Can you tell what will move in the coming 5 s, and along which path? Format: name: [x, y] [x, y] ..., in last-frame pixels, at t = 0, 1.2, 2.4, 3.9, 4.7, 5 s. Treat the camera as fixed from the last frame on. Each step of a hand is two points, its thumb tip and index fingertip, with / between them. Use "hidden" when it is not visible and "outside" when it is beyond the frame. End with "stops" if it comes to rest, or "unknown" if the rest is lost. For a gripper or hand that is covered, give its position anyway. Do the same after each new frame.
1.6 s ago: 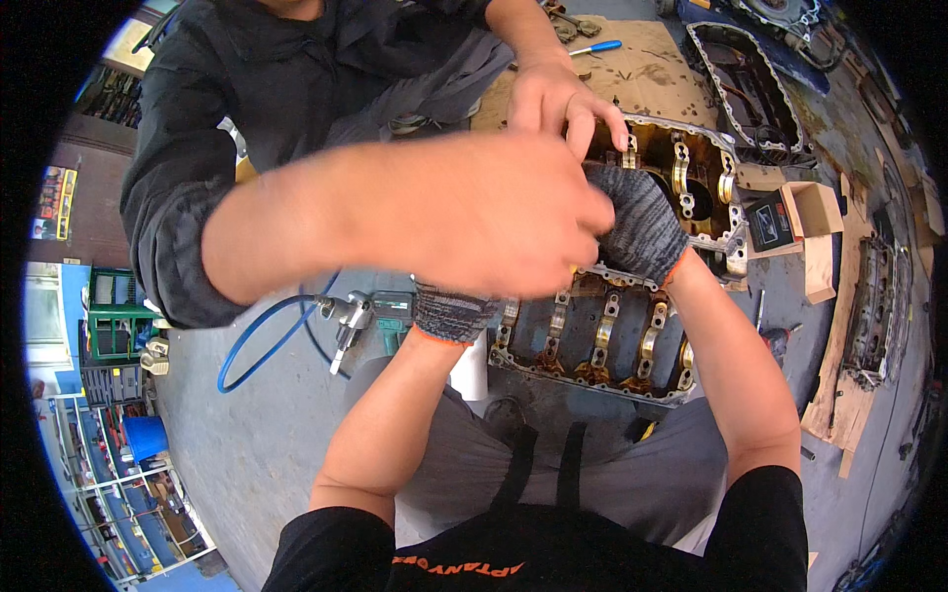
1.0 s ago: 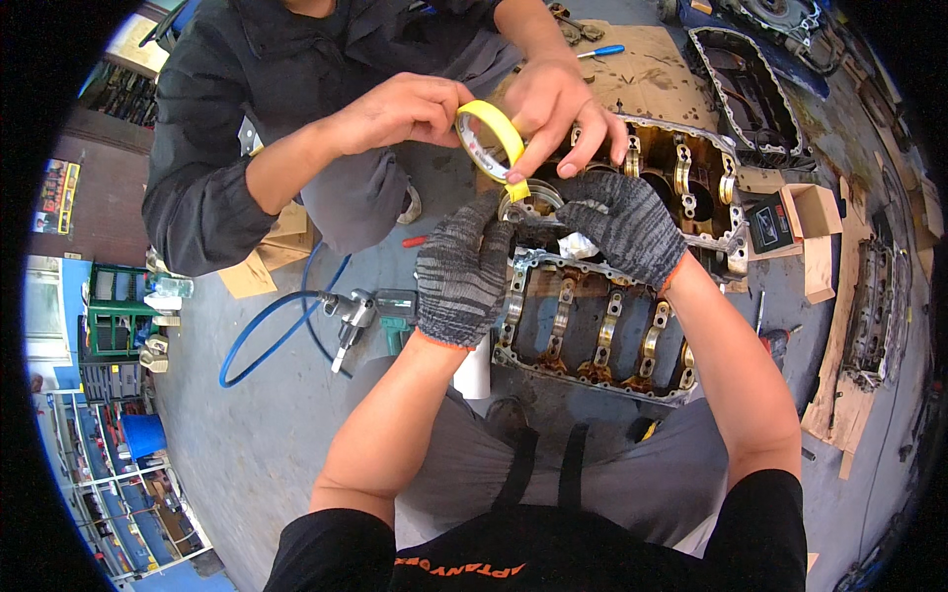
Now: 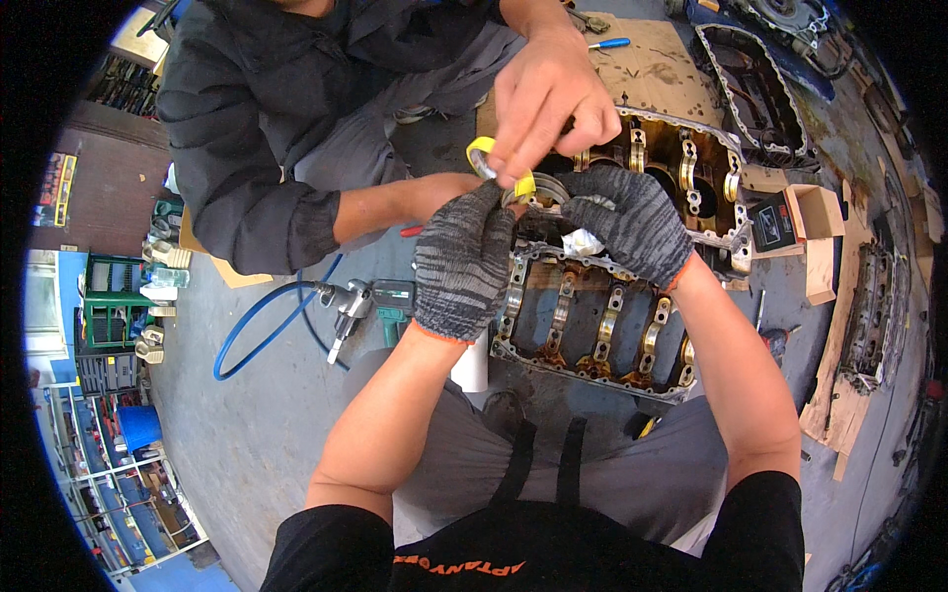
stained white rag: [582, 243] [592, 235] [572, 245] [715, 175] hidden hidden
left hand: [501, 223]/[500, 197] [543, 277]/[540, 274] [498, 220]/[497, 197] [488, 181]/[480, 159] [592, 293]/[590, 279] [586, 346]/[584, 328]
right hand: [569, 214]/[559, 190] [570, 207]/[560, 185] [553, 219]/[546, 199] [720, 151]/[719, 127] [620, 348]/[622, 338] [610, 309]/[627, 292]

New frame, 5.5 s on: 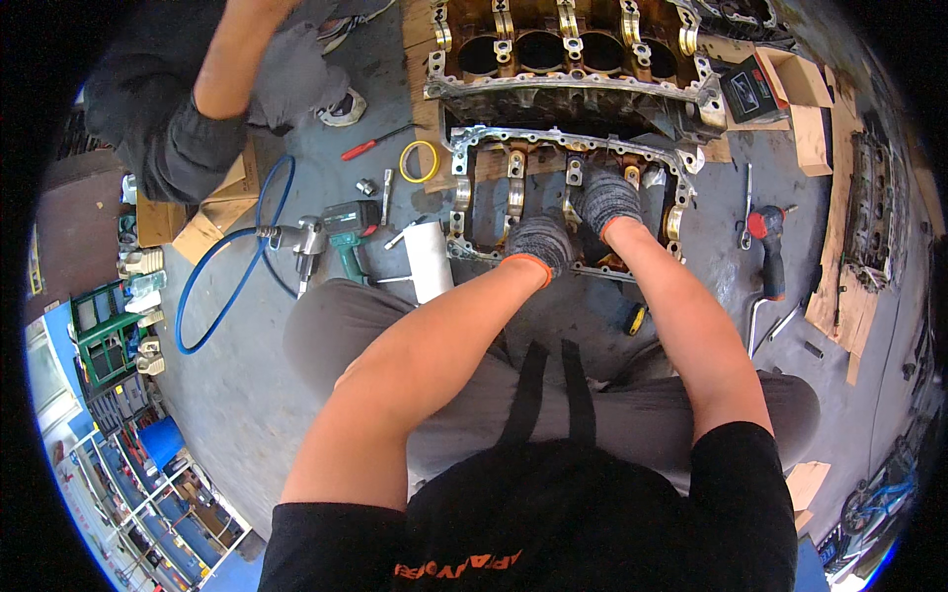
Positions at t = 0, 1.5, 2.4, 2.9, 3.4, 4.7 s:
stained white rag: hidden [584, 214] [614, 102] [631, 89] [655, 87] [593, 186]
plain steel bearing shell: [572, 204] [570, 201] [579, 79] [683, 126] [666, 29] hidden
left hand: [566, 241]/[555, 214] [554, 229]/[554, 223] [590, 117]/[599, 95] [615, 110]/[632, 103] [608, 114]/[642, 84] [607, 170]/[669, 100]
right hand: [571, 188]/[582, 170] [578, 185]/[586, 170] [595, 134]/[602, 77] [660, 110]/[647, 88] [680, 76]/[628, 88] [616, 177]/[596, 150]

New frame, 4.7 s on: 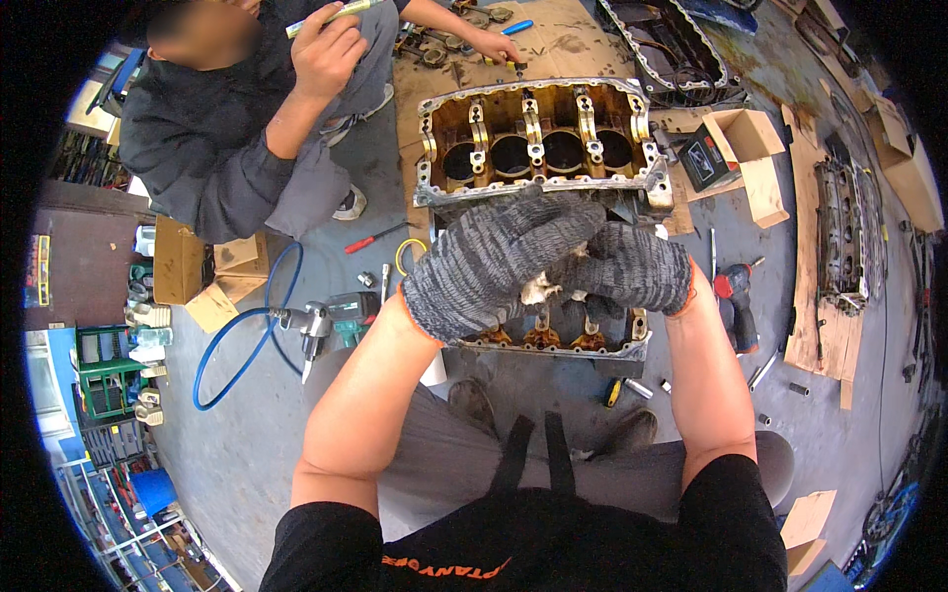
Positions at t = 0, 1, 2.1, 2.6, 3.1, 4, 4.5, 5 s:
stained white rag: [542, 284] [622, 194] [542, 104] [536, 93] [564, 139] [596, 164] [586, 200] [630, 205]
plain steel bearing shell: hidden [542, 223] [399, 145] hidden hidden [533, 198] [533, 209] [563, 211]
grooved steel bearing shell: [530, 118] [530, 118] [533, 126] [475, 129] [491, 175] [548, 181] [557, 170] [559, 196]
left hand: [550, 271]/[589, 210] [566, 283]/[527, 148] [375, 119]/[387, 122] [479, 177]/[454, 111] [518, 231]/[516, 143] [574, 252]/[564, 168] [579, 255]/[563, 176] [576, 262]/[564, 176]
right hand: [558, 276]/[545, 254] [607, 227]/[626, 176] [528, 115]/[546, 102] [504, 104]/[514, 89] [535, 160]/[536, 123] [611, 211]/[592, 159] [607, 236]/[569, 194] [636, 224]/[628, 174]

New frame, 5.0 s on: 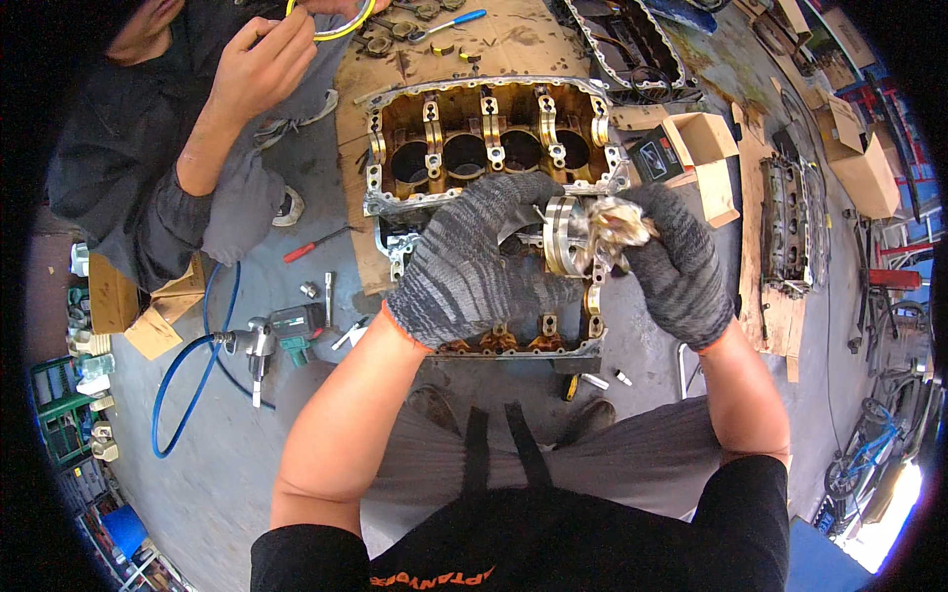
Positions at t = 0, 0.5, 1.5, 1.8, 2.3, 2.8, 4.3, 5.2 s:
stained white rag: [616, 229] [588, 233] [574, 280] [675, 285] [594, 300] [597, 271] [582, 265] [585, 264]
plain steel bearing shell: [551, 237] [524, 249] [557, 257] [567, 260] hidden hidden hidden [499, 276]
grooved steel bearing shell: [569, 237] [564, 249] [559, 266] [586, 258] [592, 228] [592, 207] [586, 201] [540, 243]
left hand: [564, 290]/[552, 199] [579, 302]/[566, 215] [567, 318]/[576, 223] [572, 309]/[581, 207] [588, 259]/[581, 235] [563, 266]/[569, 235] [567, 269]/[579, 233] [506, 209]/[525, 204]
right hand: [621, 248]/[616, 197] [595, 261]/[568, 233] [597, 328]/[562, 294] [689, 281]/[654, 258] [600, 277]/[595, 235] [590, 253]/[605, 195] [586, 252]/[581, 224] [579, 262]/[574, 227]

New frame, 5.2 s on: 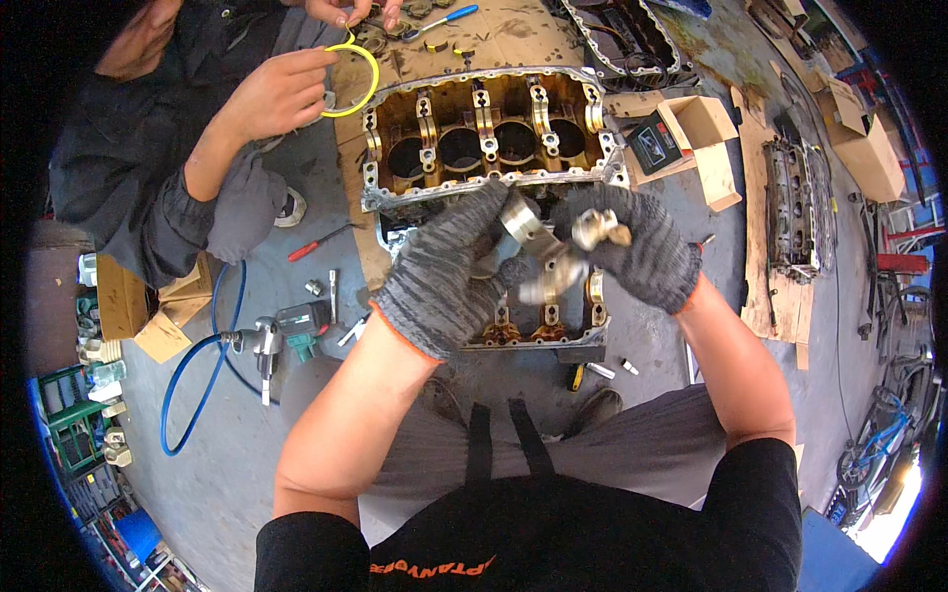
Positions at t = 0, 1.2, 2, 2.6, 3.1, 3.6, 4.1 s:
stained white rag: [578, 249] hidden [581, 245] [617, 227] [598, 224] [567, 177] [460, 130]
plain steel bearing shell: [489, 262] [527, 230] [542, 225] [555, 221] [543, 224] [499, 169] [398, 124]
grooved steel bearing shell: [529, 228] [553, 218] [540, 226] [562, 208] [552, 213] [487, 168] [395, 114]
left hand: [492, 196]/[512, 190] [523, 214]/[532, 204] [542, 236]/[562, 224] [553, 234]/[551, 211] [533, 247]/[539, 197] [516, 201]/[492, 161] [392, 157]/[382, 145]
right hand: [571, 247]/[566, 213] [575, 274]/[561, 256] [557, 253]/[556, 223] [581, 222]/[577, 201] [569, 226]/[561, 195] [528, 166]/[532, 150] [423, 126]/[432, 119]

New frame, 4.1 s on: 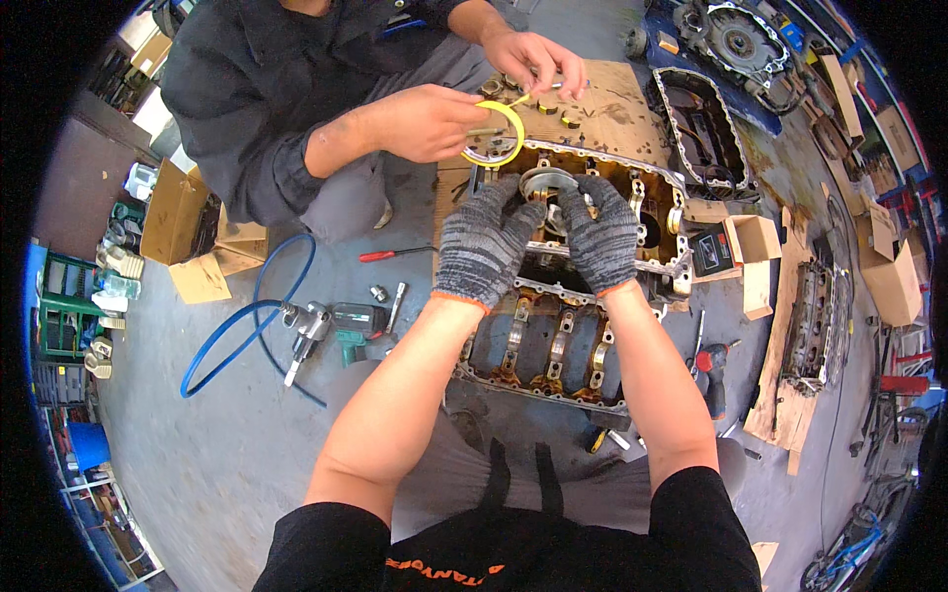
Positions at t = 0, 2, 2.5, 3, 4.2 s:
stained white rag: [591, 206] [544, 192] [539, 197] [543, 192] [533, 196]
plain steel bearing shell: [547, 182] [484, 180] [487, 186] hidden [485, 191]
grooved steel bearing shell: [547, 173] [484, 174] [487, 180] hidden [485, 187]
left hand: [540, 210]/[527, 194] [481, 209]/[471, 190] [461, 231]/[462, 207] [476, 198]/[472, 170] [466, 248]/[477, 240]
right hand: [565, 191]/[569, 187] [514, 196]/[523, 181] [511, 206]/[518, 183] [521, 197]/[528, 171] [507, 199]/[511, 183]

